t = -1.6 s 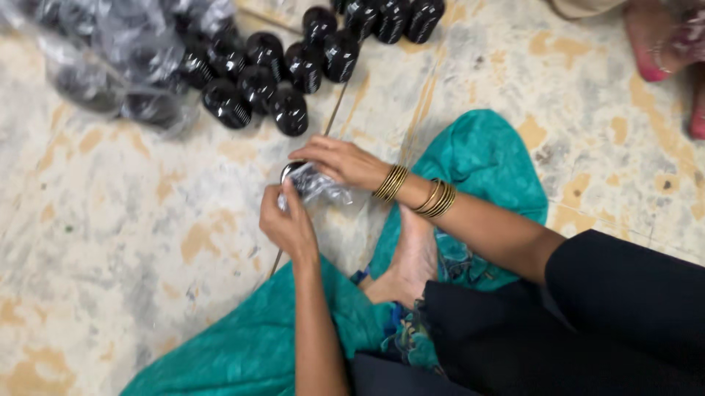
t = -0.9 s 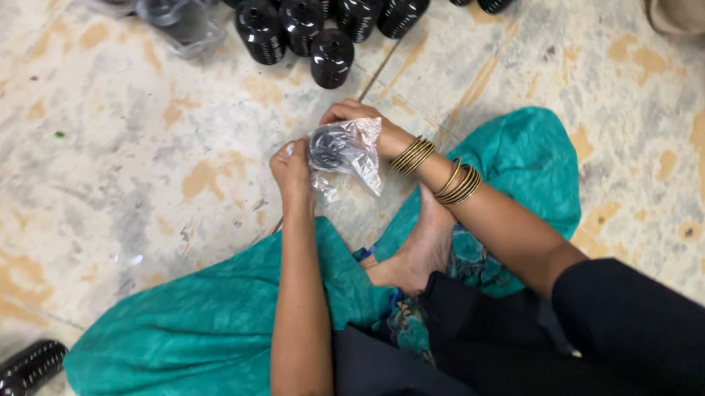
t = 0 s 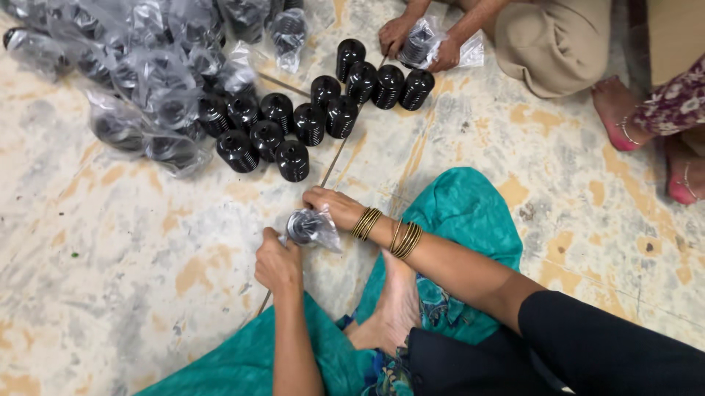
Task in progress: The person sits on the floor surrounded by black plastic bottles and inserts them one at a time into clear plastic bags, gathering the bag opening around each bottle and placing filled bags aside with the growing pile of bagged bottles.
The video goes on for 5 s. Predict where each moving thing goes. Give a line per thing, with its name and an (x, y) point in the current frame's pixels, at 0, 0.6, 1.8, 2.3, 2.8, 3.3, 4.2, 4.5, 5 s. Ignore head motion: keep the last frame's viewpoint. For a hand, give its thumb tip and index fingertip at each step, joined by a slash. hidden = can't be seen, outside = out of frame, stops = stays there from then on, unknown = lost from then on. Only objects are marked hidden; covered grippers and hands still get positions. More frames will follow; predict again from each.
black plastic bottle: (302, 227) (293, 218) (226, 170) stops
black plastic bottle: (292, 161) (292, 161) (280, 205) stops
clear plastic bag: (315, 228) (301, 220) (223, 170) stops
clear plastic bag: hidden hidden (243, 230) (297, 236) (304, 242) (319, 263) stops
left hand: (290, 240)/(277, 238) (324, 249)/(316, 240) (237, 225)/(227, 203) (286, 258)/(279, 219) (295, 242)/(292, 230) (271, 231)/(287, 240) (281, 229)/(281, 242) (280, 231)/(285, 232) (279, 229)/(280, 246)
right hand: (313, 213)/(311, 208) (328, 221)/(326, 214) (292, 219)/(281, 188) (300, 211)/(305, 216) (306, 215)/(309, 218) (303, 237)/(297, 228) (300, 225)/(306, 231) (302, 224)/(311, 227) (297, 234)/(302, 234)

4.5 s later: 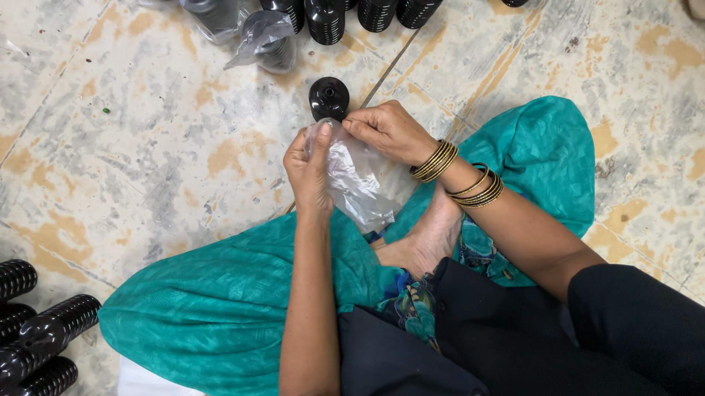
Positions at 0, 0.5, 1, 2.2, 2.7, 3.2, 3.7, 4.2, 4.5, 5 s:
black plastic bottle: (328, 98) (328, 98) (328, 98) (328, 98) (328, 98) (328, 98) (325, 109) (332, 125) (334, 135) (323, 122)
clear plastic bag: (355, 174) (358, 176) (354, 170) (369, 150) (347, 145) (340, 127) (347, 133) (351, 130) (344, 137) (330, 126)
clear plastic bag: hidden hidden hidden hidden hidden hidden (331, 170) (336, 168) (342, 192) (359, 204)
left hand: (324, 128)/(328, 130) (321, 126)/(320, 145) (326, 127)/(324, 137) (326, 114)/(331, 121) (311, 110)/(305, 108) (306, 96)/(303, 103) (304, 97)/(305, 112) (306, 125)/(309, 132) (315, 149)/(311, 146) (340, 149)/(345, 155)
right hand: (348, 126)/(356, 131) (342, 136)/(346, 137) (342, 134)/(341, 131) (361, 113)/(349, 97) (347, 104)/(331, 71) (345, 98)/(320, 80) (348, 103)/(320, 86) (342, 129)/(331, 109) (336, 121)/(332, 106) (339, 116)/(334, 104)

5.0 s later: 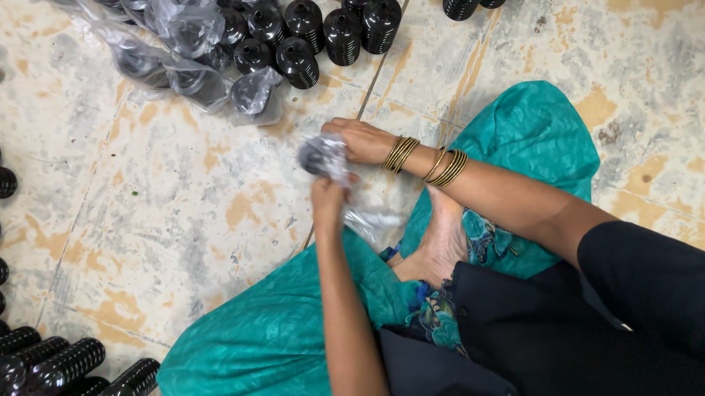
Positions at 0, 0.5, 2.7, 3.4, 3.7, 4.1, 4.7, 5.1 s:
black plastic bottle: (319, 155) (222, 123) (212, 127) stops
clear plastic bag: (326, 157) (227, 121) (215, 123) stops
clear plastic bag: (372, 222) (323, 181) (309, 292) (349, 192) (342, 183) (344, 190) (354, 170) (362, 170)
left hand: (342, 175)/(349, 179) (285, 130)/(271, 123) (182, 284)/(215, 278) (316, 166)/(322, 171) (317, 159)/(319, 172) (312, 157)/(312, 167) (318, 176)/(333, 184) (334, 175)/(340, 173)
right hand: (334, 146)/(326, 136) (330, 118)/(309, 86) (469, 228)/(368, 145) (335, 160)/(338, 157) (336, 150)/(339, 151) (332, 156)/(335, 158) (358, 119)/(354, 131) (364, 148)/(351, 141)

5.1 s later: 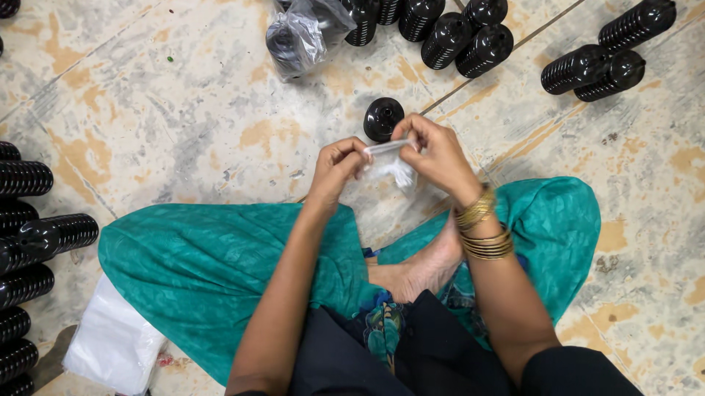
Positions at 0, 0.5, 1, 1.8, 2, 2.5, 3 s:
black plastic bottle: (383, 119) (383, 118) (376, 130) (369, 136) (368, 136) (307, 39) (299, 8)
clear plastic bag: (389, 167) (386, 133) (379, 135) (372, 137) (371, 136) (307, 33) (299, 4)
left hand: (362, 155)/(367, 158) (372, 110)/(368, 111) (360, 109)/(361, 116) (345, 138)/(343, 128) (352, 163)/(337, 124) (325, 57)/(285, 50) (324, 25)/outside
right hand: (403, 149)/(396, 136) (403, 120)/(388, 95) (399, 130)/(380, 107) (389, 126)/(385, 113) (388, 126)/(387, 108) (376, 139)/(366, 123) (374, 130)/(372, 123)

